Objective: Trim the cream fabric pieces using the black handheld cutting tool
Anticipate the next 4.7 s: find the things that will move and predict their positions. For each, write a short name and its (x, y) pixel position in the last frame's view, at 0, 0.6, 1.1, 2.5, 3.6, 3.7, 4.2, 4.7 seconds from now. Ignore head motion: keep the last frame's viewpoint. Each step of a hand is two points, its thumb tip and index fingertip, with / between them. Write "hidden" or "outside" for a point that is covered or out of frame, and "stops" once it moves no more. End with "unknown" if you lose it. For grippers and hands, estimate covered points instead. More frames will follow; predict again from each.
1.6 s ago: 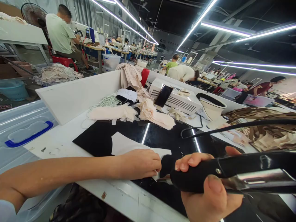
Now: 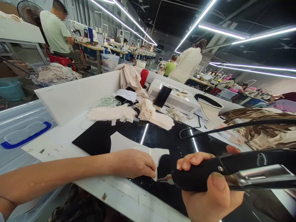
black handheld cutting tool: (236, 171) (236, 168) (234, 168) (228, 165) (243, 154) stops
cream fabric piece: (133, 147) (132, 147) (133, 147) (133, 147) (126, 148) stops
left hand: (150, 172)/(153, 181) (150, 172)/(155, 182) (149, 171)/(156, 180) (149, 172)/(155, 180) (163, 171)/(168, 172) stops
right hand: (209, 163)/(229, 145) (204, 161)/(223, 144) (203, 161)/(226, 144) (198, 159)/(220, 144) (216, 146)/(229, 147) (215, 146)/(228, 147) (216, 150)/(237, 139) (217, 150)/(237, 139)

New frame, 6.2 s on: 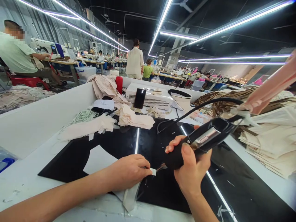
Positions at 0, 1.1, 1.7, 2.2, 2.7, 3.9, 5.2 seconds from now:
black handheld cutting tool: (200, 141) (199, 143) (201, 146) (202, 147) (201, 145) (195, 143) (200, 149)
left hand: (147, 173)/(151, 176) (144, 171)/(144, 173) (138, 174)/(142, 181) (136, 173)/(142, 180) (137, 174)/(144, 180) (138, 177)/(148, 178) (137, 175)/(144, 180)
right hand: (181, 141)/(194, 128) (179, 143)/(195, 128) (180, 146)/(196, 133) (180, 146)/(196, 134) (180, 144)/(196, 132) (175, 141)/(191, 128) (178, 147)/(193, 133)

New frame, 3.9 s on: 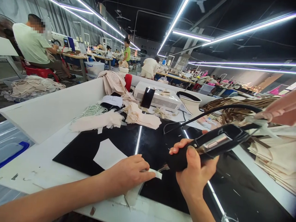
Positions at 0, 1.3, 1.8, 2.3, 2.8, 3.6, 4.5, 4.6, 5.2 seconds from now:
black handheld cutting tool: (208, 147) (213, 153) (216, 158) (220, 170) (220, 174) (201, 155) (196, 154) (196, 155) (189, 148)
cream fabric piece: (116, 157) (115, 157) (117, 157) (118, 156) (120, 158) (123, 164) stops
left hand: (143, 174)/(153, 176) (141, 172)/(149, 177) (129, 173)/(144, 172) (127, 177)/(140, 180) (142, 186)/(143, 180) (148, 215)/(150, 182) (142, 211)/(145, 181) (142, 212)/(144, 183) (140, 215)/(144, 186)
right hand: (186, 143)/(204, 132) (190, 149)/(206, 137) (189, 154)/(208, 142) (189, 163)/(214, 152) (188, 167)/(214, 154) (179, 152)/(196, 138) (173, 151)/(192, 137) (172, 152)/(192, 139) (169, 147)/(186, 134)

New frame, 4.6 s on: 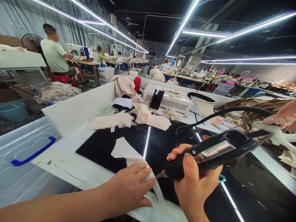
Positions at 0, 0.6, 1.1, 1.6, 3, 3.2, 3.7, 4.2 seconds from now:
black handheld cutting tool: (208, 154) (200, 146) (199, 143) (194, 141) (237, 167) (239, 168) (237, 168) (234, 170)
cream fabric piece: (135, 160) (135, 160) (134, 159) (133, 156) (138, 167) stops
left hand: (152, 208)/(154, 180) (150, 211)/(154, 183) (150, 210)/(154, 183) (146, 190)/(151, 176) (160, 187)/(161, 193) (160, 187)/(162, 191) (155, 183)/(163, 186) (152, 183)/(159, 188)
right hand: (183, 149)/(204, 138) (179, 144)/(197, 133) (178, 141)/(197, 128) (175, 138)/(191, 126) (206, 162)/(224, 147) (207, 162)/(225, 146) (210, 164)/(225, 147) (209, 166)/(224, 147)

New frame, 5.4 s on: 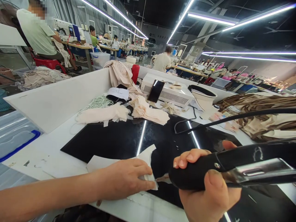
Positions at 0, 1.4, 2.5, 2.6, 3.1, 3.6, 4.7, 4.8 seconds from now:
black handheld cutting tool: (238, 166) (229, 164) (216, 151) (213, 149) (214, 151) (215, 152) (202, 137) (203, 137)
cream fabric piece: (132, 162) (130, 195) (131, 195) (131, 195) (124, 187) (124, 186) stops
left hand: (146, 183)/(155, 187) (143, 186)/(148, 176) (144, 189)/(149, 179) (144, 189)/(149, 179) (145, 167)/(147, 167) (140, 168)/(144, 168) stops
right hand: (206, 161)/(224, 141) (200, 160)/(219, 141) (188, 146)/(208, 132) (185, 145)/(207, 131) (185, 146)/(207, 130) (186, 147)/(205, 131) (177, 132)/(197, 122) (177, 132)/(198, 121)

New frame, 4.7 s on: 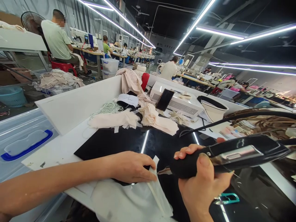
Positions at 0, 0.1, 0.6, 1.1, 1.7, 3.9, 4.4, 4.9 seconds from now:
black handheld cutting tool: (224, 157) (225, 157) (237, 155) (276, 159) outside stops
cream fabric piece: (133, 197) (132, 197) (132, 197) (128, 201) (130, 190) outside stops
teal thread snips: (226, 199) (226, 199) (226, 199) (218, 194) (214, 191) (171, 212) (172, 215) (173, 217)
left hand: (151, 181)/(155, 182) (151, 181)/(155, 182) (149, 176)/(157, 177) (160, 188)/(159, 185) (152, 180)/(152, 175) outside outside outside
right hand: (197, 149)/(218, 139) (197, 148)/(219, 138) (203, 147)/(220, 142) (221, 163)/(222, 149) (218, 192)/(207, 181) outside/(161, 203) unknown

